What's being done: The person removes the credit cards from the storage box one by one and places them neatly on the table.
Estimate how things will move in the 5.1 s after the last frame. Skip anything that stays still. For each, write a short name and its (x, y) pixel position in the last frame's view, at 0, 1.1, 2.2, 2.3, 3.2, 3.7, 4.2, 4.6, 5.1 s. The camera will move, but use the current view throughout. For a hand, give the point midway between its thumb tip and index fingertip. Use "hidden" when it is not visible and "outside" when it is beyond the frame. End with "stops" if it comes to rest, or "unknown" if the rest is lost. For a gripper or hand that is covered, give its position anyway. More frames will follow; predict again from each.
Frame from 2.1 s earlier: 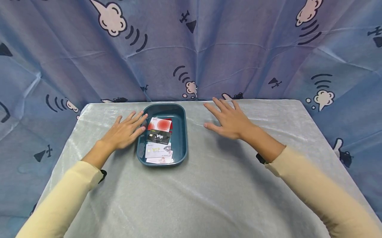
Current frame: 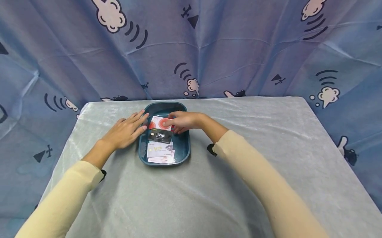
black VIP card: (161, 136) (161, 136) (159, 136) (159, 136) (157, 137) (167, 127) (186, 110) (200, 101) (211, 113)
right hand: (172, 122) (170, 123) (168, 122) (167, 123) (167, 130) (178, 121) (198, 104) (213, 97) (224, 107)

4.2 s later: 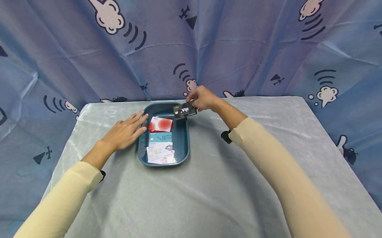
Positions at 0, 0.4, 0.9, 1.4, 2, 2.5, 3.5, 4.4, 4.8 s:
black VIP card: (185, 110) (199, 102) (210, 113) stops
right hand: (197, 104) (212, 97) (223, 107) (225, 110) (221, 111) (220, 112) (201, 97) (176, 107) (173, 111)

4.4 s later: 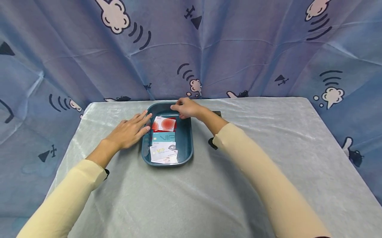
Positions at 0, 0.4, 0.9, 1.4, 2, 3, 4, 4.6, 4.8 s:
white card with red circles: (164, 124) (164, 124) (164, 123) (164, 123) (162, 126) (162, 126) (161, 124) (171, 111) (179, 106)
right hand: (180, 107) (176, 111) (174, 113) (174, 113) (170, 114) (172, 115) (174, 119) (184, 106) (192, 101)

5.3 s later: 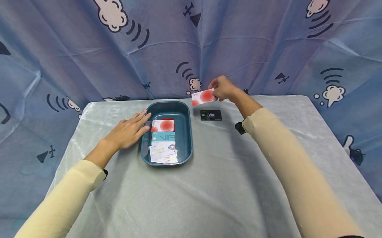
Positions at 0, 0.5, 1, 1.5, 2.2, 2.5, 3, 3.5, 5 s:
white card with red circles: (204, 97) (220, 102) (230, 107) (233, 112) stops
right hand: (217, 93) (233, 98) (243, 103) (247, 109) (247, 111) (246, 107) (223, 97) (197, 99) (174, 112)

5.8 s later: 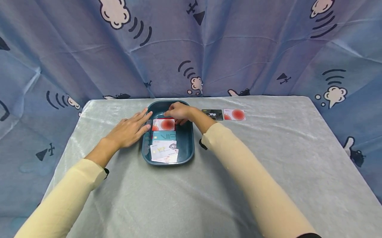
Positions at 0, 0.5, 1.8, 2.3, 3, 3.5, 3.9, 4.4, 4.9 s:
white card with red circles: (164, 125) (163, 124) (163, 122) (162, 122) (169, 115) (185, 109) (204, 111) (213, 120) (214, 125)
right hand: (173, 113) (174, 112) (174, 113) (173, 115) (181, 109) (198, 105) (217, 107) (225, 116) (226, 122)

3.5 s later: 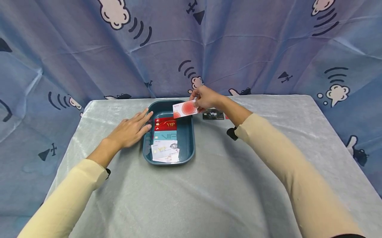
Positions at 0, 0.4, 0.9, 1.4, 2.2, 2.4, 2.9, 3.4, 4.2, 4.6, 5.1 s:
white card with red circles: (186, 109) (204, 110) (213, 120) (214, 125) stops
right hand: (198, 104) (218, 106) (226, 115) (227, 121) (230, 123) (230, 121) (215, 101) (190, 112) (176, 132) (174, 137) (173, 137)

